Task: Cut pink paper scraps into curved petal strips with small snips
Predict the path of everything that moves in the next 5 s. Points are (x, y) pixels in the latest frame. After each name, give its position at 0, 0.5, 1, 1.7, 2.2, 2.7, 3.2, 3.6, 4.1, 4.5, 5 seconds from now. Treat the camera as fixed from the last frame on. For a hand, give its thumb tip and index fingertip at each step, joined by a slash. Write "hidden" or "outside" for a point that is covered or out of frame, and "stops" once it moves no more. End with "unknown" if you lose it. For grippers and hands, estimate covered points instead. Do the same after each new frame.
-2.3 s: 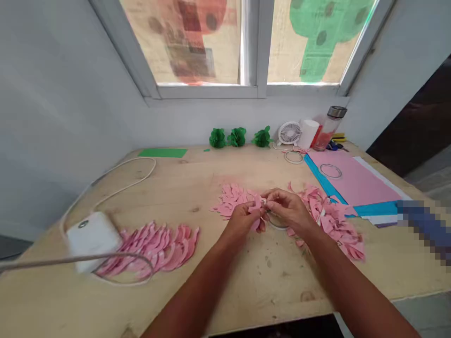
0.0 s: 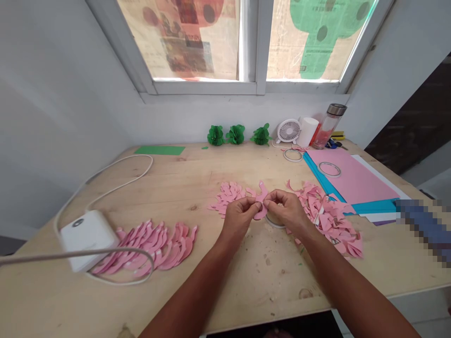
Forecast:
left hand: (264, 204)/(263, 207) (264, 205)/(264, 208) (264, 205)/(264, 209) (265, 206)/(264, 209) (263, 206)/(260, 209) (262, 206)/(260, 207) (263, 206)/(262, 208) (261, 203)/(260, 206) (263, 204)/(262, 207) (266, 206)/(263, 200) (270, 217)/(263, 189)

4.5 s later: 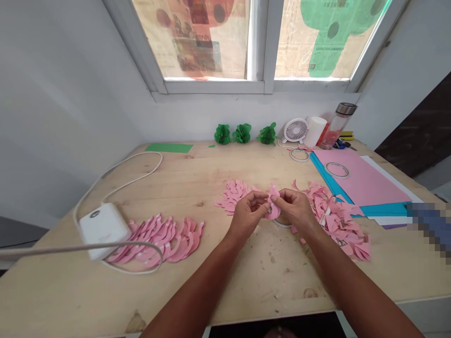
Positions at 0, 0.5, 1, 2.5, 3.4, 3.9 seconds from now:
left hand: (273, 204)/(269, 198) (275, 216)/(270, 188) (271, 210)/(271, 191) (271, 203)/(274, 201) (272, 201)/(272, 201) (271, 204)/(271, 203)

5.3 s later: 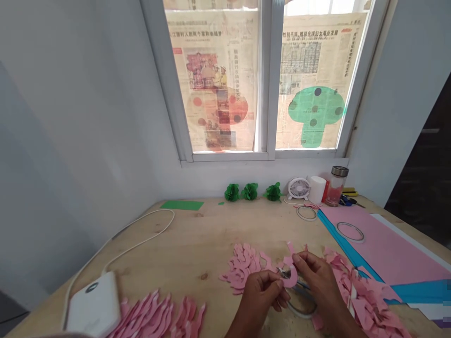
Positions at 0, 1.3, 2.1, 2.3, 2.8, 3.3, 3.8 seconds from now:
curved pink paper strip: (290, 266) (280, 261) (282, 261) (271, 258) stops
small metal snips: hidden (291, 280) (291, 280) (291, 280) (288, 275) (284, 274) (283, 274)
left hand: (286, 280)/(284, 288) (280, 274)/(278, 278) (278, 273)/(272, 262) (267, 268)/(265, 268) (267, 267)/(266, 262) (267, 267)/(265, 261) (266, 266)/(264, 259)
right hand: (294, 255)/(294, 270) (288, 263)/(284, 263) (287, 263)/(287, 269) (294, 257)/(288, 261) (293, 267)/(288, 266) (288, 270)/(286, 271) (288, 266)/(288, 271)

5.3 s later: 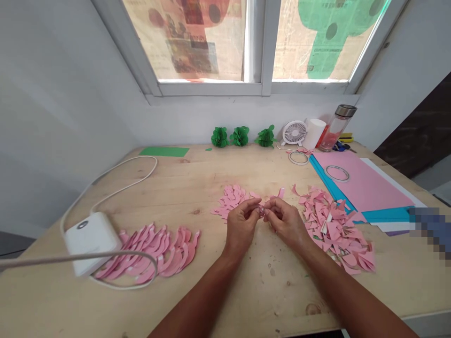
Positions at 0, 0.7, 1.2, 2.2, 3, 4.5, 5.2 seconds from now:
left hand: (262, 210)/(262, 201) (264, 211)/(263, 201) (264, 212)/(260, 198) (264, 211)/(261, 198) (263, 211)/(256, 194) (257, 202)/(261, 204) (261, 205)/(261, 208)

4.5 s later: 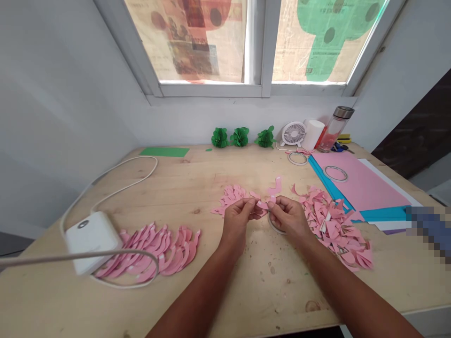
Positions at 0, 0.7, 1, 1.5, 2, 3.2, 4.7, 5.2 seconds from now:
curved pink paper strip: (269, 199) (268, 200) (267, 200) (269, 199) (269, 199) (269, 199) (270, 196) (219, 239)
left hand: (257, 201)/(261, 203) (261, 204)/(261, 207) (261, 204)/(260, 208) (261, 204)/(262, 206) (264, 206)/(262, 208) (261, 204)/(261, 207) (280, 235)/(289, 233) outside/(315, 335)
right hand: (269, 203)/(272, 213) (268, 205)/(271, 215) (267, 205)/(271, 216) (269, 204)/(271, 213) (268, 204)/(270, 214) (267, 206)/(271, 216) (266, 208)/(270, 213) (212, 249)/(222, 258)

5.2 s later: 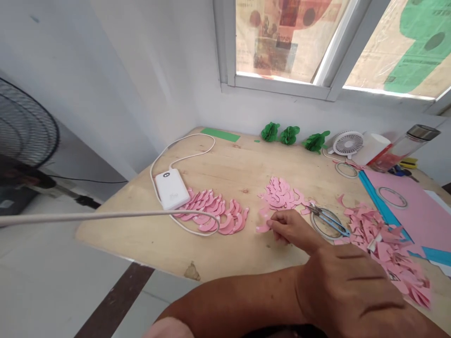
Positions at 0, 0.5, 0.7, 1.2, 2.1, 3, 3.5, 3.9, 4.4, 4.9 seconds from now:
curved pink paper strip: (266, 220) (237, 221) (242, 222) (239, 221) (235, 220) stops
curved pink paper strip: hidden (299, 198) (299, 198) (299, 198) (299, 198) (306, 203) (312, 216) (314, 204) (323, 205) (314, 212)
left hand: (430, 329)/(386, 319) outside (384, 333)/(375, 332) (382, 314)/(370, 311) (317, 273)/(328, 280) (304, 213)/(303, 215) (302, 223)/(305, 228) (307, 210)/(307, 213) (319, 217)/(319, 218) (316, 201)/(312, 202)
right hand: (267, 224)/(275, 234) (234, 230)/(243, 244) (247, 227)/(253, 241) (249, 225)/(243, 226) (245, 220)/(244, 224) (339, 198)/(332, 198) (340, 200)/(331, 199) (337, 199)/(327, 200) (328, 200)/(324, 210) (317, 208)/(317, 219)

